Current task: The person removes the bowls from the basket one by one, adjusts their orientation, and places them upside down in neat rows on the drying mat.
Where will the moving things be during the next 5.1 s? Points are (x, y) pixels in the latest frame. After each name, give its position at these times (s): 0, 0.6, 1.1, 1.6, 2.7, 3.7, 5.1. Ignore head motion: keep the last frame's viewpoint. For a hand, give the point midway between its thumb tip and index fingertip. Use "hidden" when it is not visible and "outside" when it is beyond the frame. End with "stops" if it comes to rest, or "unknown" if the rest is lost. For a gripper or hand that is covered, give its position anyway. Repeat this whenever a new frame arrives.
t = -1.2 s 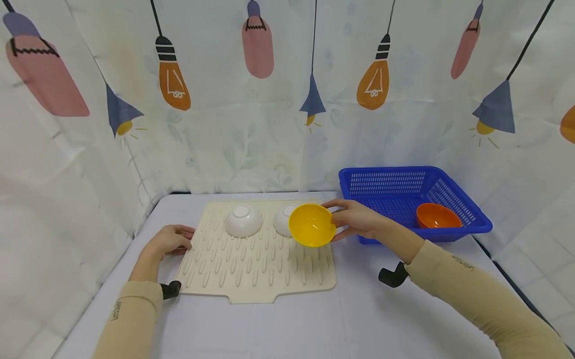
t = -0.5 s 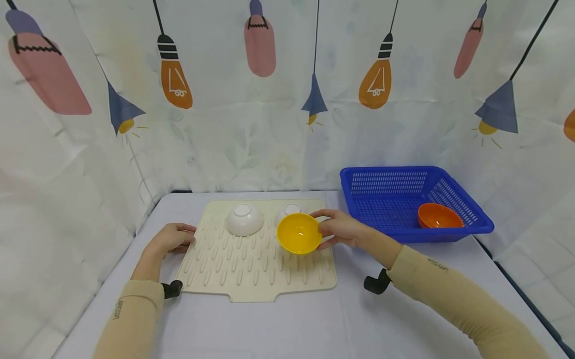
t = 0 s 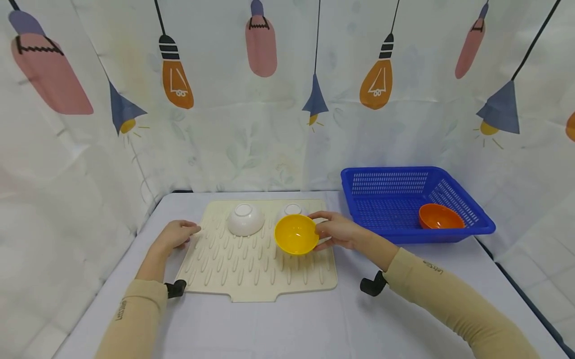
yellow bowl: (296, 234) (290, 235) (288, 236) (287, 236) (283, 238) stops
left hand: (184, 229) (192, 216) (207, 219) (240, 228) (258, 226) (257, 227) (260, 233)
right hand: (301, 227) (295, 226) (292, 227) (291, 228) (289, 229) (287, 229) (293, 224)

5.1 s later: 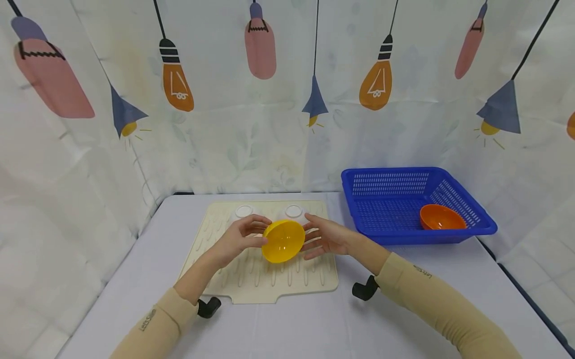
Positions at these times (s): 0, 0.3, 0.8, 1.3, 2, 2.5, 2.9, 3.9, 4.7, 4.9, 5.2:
left hand: (260, 234) (262, 238) (266, 247) (268, 256) (272, 260) (275, 261) (277, 262) (282, 251) stops
right hand: (294, 225) (293, 225) (291, 227) (287, 230) stops

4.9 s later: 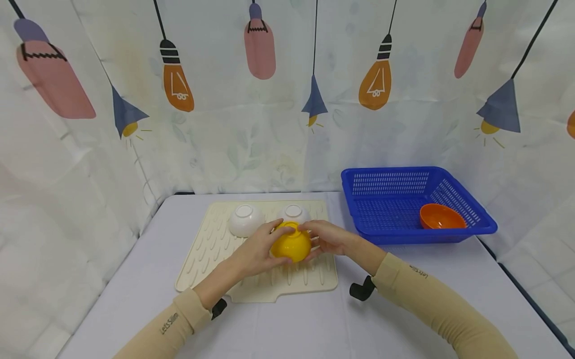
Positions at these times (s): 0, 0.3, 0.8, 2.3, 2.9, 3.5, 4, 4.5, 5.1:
yellow bowl: (291, 243) (290, 243) (288, 240) (285, 236) (285, 237) (275, 239) (264, 241) (251, 246) (240, 251)
left hand: (284, 249) (283, 249) (280, 247) (275, 241) (274, 242) (265, 243) (252, 245) (237, 250) (225, 255)
right hand: (288, 232) (287, 232) (289, 236) (284, 233) (282, 240) (273, 242) (260, 245) (245, 250) (232, 255)

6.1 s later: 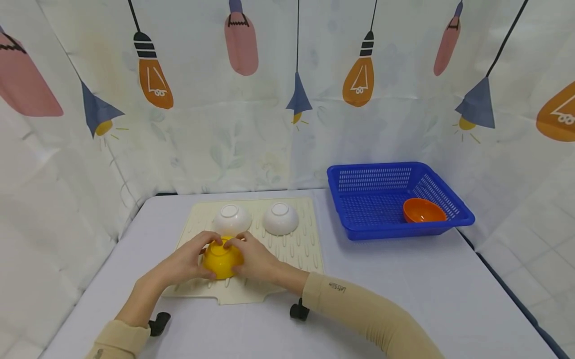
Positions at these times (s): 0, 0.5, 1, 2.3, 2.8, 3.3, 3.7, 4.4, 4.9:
left hand: (209, 264) (206, 261) (201, 253) (166, 237) (161, 247) stops
right hand: (218, 262) (220, 264) (223, 264) (256, 255) (261, 244) (267, 235) (275, 232) (306, 213) (332, 198)

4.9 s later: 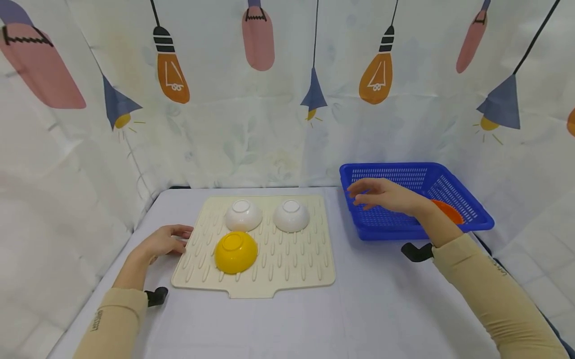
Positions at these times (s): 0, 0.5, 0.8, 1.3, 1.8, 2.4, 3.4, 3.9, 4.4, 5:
orange bowl: (447, 211) (447, 211) (447, 211) (447, 211) (447, 211) (447, 211) (428, 213) (422, 214) (419, 213) (417, 213)
right hand: (345, 197) (374, 186) (389, 183) (415, 184) (429, 181) (433, 182) (434, 190) (430, 205) stops

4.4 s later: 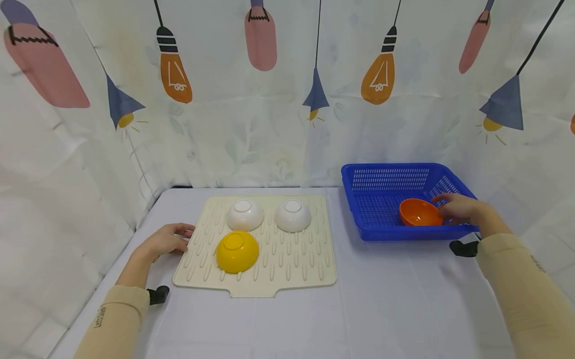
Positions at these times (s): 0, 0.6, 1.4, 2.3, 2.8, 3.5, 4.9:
orange bowl: (420, 213) (419, 214) (423, 209) (404, 197) (383, 195) (357, 198) (315, 211)
right hand: (431, 210) (429, 209) (433, 203) (409, 190) (388, 186) (359, 190) (318, 201)

